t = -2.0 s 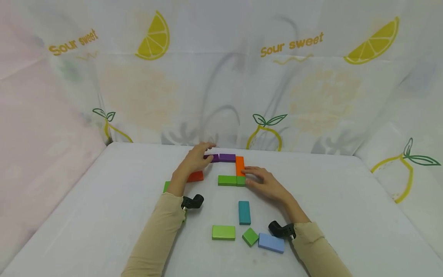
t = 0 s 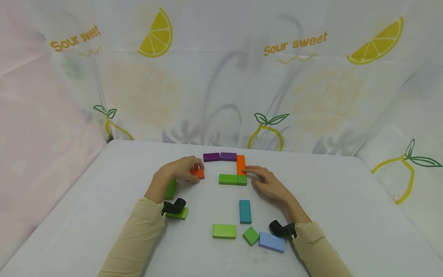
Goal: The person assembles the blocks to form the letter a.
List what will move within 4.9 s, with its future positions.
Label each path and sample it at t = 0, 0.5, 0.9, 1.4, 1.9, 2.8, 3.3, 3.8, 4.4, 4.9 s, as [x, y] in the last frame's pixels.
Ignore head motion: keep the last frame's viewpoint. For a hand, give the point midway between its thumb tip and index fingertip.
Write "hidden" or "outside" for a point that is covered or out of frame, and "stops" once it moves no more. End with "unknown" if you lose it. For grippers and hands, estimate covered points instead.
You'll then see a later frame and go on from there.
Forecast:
red-orange rectangular block: [197, 174] [196, 174] [197, 174] [200, 175] [204, 176] [209, 177] stops
left hand: [196, 176] [195, 176] [196, 176] [200, 176] [204, 177] [208, 179] stops

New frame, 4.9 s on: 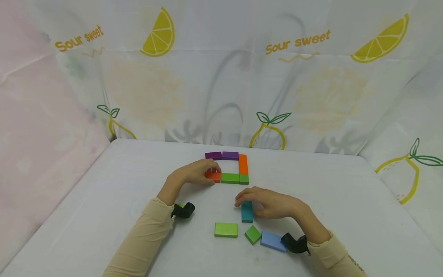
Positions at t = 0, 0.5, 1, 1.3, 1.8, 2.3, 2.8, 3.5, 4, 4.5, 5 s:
teal rectangular block: [247, 211] [246, 211] [247, 210] [247, 210] [247, 209] [246, 203] [250, 193] [251, 196] [250, 198] [248, 198] [248, 195]
right hand: [242, 210] [242, 214] [242, 213] [242, 212] [243, 211] [243, 205] [247, 196] [248, 196] [247, 199] stops

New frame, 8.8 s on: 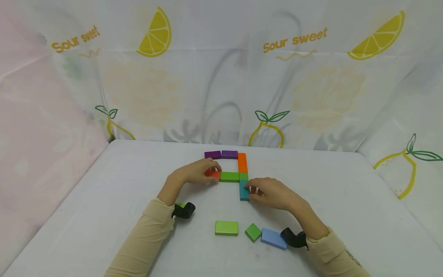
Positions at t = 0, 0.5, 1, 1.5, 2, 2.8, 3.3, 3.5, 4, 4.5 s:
left hand: [215, 177] [211, 173] [199, 170] [177, 173] [170, 178] [172, 184] stops
right hand: [244, 196] [247, 196] [247, 197] [245, 198] [238, 204] [232, 208] [223, 208] [213, 209] [188, 209] [176, 212]

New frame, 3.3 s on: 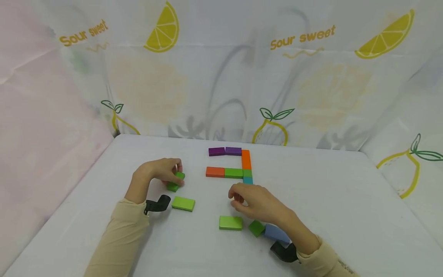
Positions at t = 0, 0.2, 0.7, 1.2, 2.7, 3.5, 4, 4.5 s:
green rectangular block: [176, 182] [176, 181] [176, 181] [177, 181] [190, 180] [197, 180] stops
lime green rectangular block: [183, 203] [183, 203] [183, 203] [183, 203] [203, 205] [206, 205] stops
left hand: [177, 180] [177, 179] [177, 178] [178, 179] [190, 178] [199, 176] stops
right hand: [227, 204] [218, 204] [193, 204] [181, 206] [202, 206] [204, 206] [204, 206] [208, 206]

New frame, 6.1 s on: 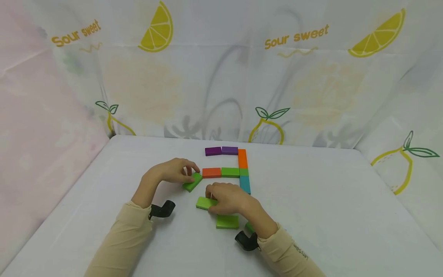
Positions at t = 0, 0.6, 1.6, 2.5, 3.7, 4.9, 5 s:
lime green rectangular block: [227, 222] [227, 222] [227, 222] [227, 222] [227, 222] [228, 207] [228, 206]
left hand: [192, 178] [192, 181] [193, 182] [193, 182] [192, 178] [201, 205] [201, 205]
right hand: [205, 206] [205, 206] [205, 204] [201, 206] [210, 198] [223, 211] [223, 209]

